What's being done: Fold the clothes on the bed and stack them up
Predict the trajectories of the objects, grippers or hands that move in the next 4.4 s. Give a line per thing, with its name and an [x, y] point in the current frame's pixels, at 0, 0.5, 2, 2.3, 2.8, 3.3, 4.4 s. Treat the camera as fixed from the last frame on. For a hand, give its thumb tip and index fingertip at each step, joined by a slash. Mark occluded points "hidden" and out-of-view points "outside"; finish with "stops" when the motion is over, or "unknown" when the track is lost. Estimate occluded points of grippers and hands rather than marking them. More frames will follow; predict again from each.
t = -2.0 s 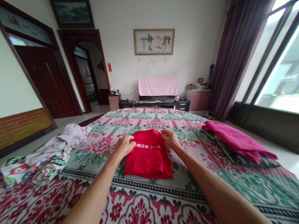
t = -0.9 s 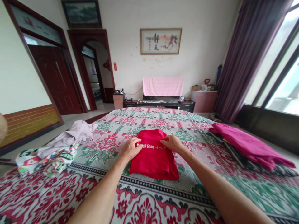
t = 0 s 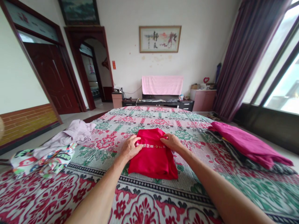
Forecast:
red printed T-shirt: [153, 154] [154, 155] [133, 153] stops
left hand: [142, 144]/[141, 139] [149, 146]/[147, 147] [94, 163]/[102, 159] [99, 153]/[98, 155] [108, 154]/[102, 157] [105, 161]/[100, 162] [101, 156]/[88, 161]
right hand: [162, 139]/[162, 138] [162, 137]/[162, 134] [120, 128]/[121, 125] [134, 126]/[133, 124] [137, 134]/[135, 135] [134, 137]/[132, 135] [123, 132]/[121, 131]

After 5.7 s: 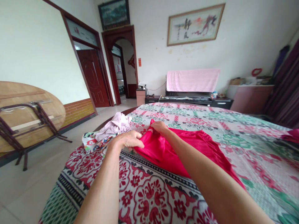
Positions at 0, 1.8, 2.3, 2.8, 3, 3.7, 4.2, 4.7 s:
red printed T-shirt: [180, 154] [207, 160] [221, 163] [217, 162] [220, 162] [220, 162] [223, 164] [218, 157]
left hand: [142, 148]/[140, 145] [184, 149]/[182, 147] [227, 170]/[221, 171] [210, 146]/[206, 146] [207, 151]/[199, 140] [236, 184]/[204, 147] [238, 193]/[217, 163] [227, 182]/[228, 178]
right hand: [153, 125]/[151, 127] [187, 125]/[189, 128] [211, 139]/[210, 137] [219, 138]/[215, 135] [214, 138]/[209, 134] [213, 143]/[210, 136] [214, 140]/[212, 135] [214, 142]/[209, 131]

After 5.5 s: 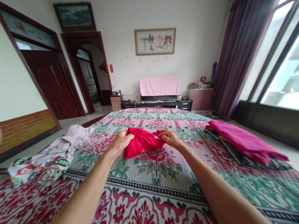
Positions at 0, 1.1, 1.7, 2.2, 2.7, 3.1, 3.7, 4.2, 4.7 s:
red printed T-shirt: [142, 142] [158, 156] [160, 161] [160, 160] [159, 160] [159, 161] [159, 159] [159, 159] [162, 161]
left hand: [134, 137]/[135, 137] [136, 148]/[134, 147] [140, 148]/[138, 148] [141, 147]/[138, 146] [136, 146]/[136, 146] [137, 147]/[136, 147] [137, 146]/[136, 146] [137, 146]/[136, 145] [136, 142]/[133, 136]
right hand: [163, 137]/[157, 139] [173, 143]/[171, 144] [181, 153]/[178, 146] [183, 153]/[179, 145] [183, 153]/[179, 145] [183, 153]/[179, 145] [183, 153]/[179, 148] [183, 153]/[179, 149] [189, 150]/[185, 146]

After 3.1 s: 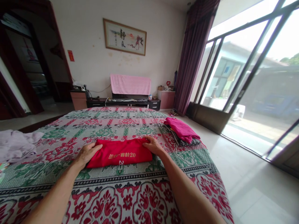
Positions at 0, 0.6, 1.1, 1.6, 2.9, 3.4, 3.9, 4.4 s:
magenta garment: [182, 129] [182, 129] [182, 129] [182, 129] [180, 126] [172, 130] [154, 135] [138, 143]
left hand: [103, 146]/[102, 147] [103, 145]/[102, 145] [103, 145]/[103, 145] [101, 142]/[99, 136] [159, 143]/[163, 141] [159, 137]/[157, 134] [136, 124]/[137, 125] [121, 131]/[121, 129]
right hand: [144, 145]/[142, 139] [144, 145]/[142, 141] [144, 145]/[142, 141] [149, 141]/[146, 139] [185, 130]/[183, 128] [171, 123]/[168, 121] [164, 125]/[162, 122] [154, 134]/[148, 130]

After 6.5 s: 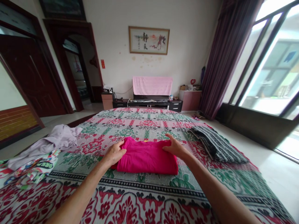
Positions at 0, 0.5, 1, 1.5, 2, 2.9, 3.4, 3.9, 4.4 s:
red printed T-shirt: [114, 166] [114, 166] [117, 169] [136, 183] stops
left hand: [125, 150]/[126, 142] [128, 145]/[124, 141] [126, 149]/[124, 138] [132, 166]/[132, 163] [128, 145]/[127, 154] [130, 141]/[131, 142] [130, 142]/[131, 143] [140, 144]/[129, 150] [142, 149]/[136, 153]
right hand: [163, 148]/[164, 134] [167, 151]/[177, 156] [169, 150]/[171, 150] [158, 132]/[155, 131] [167, 135]/[168, 131] [203, 137]/[202, 134] [192, 134]/[191, 130] [167, 141]/[171, 146] unknown

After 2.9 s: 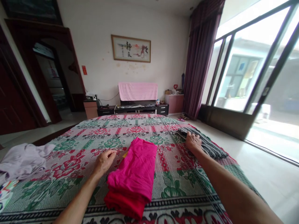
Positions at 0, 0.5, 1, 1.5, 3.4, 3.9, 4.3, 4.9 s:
red printed T-shirt: [124, 206] [124, 206] [124, 206] [124, 206] [134, 192] [146, 179] [168, 164] [198, 146]
magenta garment: [136, 168] [136, 168] [136, 168] [137, 168] [137, 159] [142, 157] [164, 135] [188, 133]
left hand: [116, 152]/[118, 153] [116, 154]/[118, 154] [127, 155]/[114, 164] [130, 159]/[122, 165] [128, 163]/[121, 150] [137, 158]/[134, 145] [153, 128]/[154, 125] [191, 139]/[185, 131]
right hand: [189, 138]/[188, 135] [179, 136]/[178, 132] [155, 146]/[160, 151] unknown

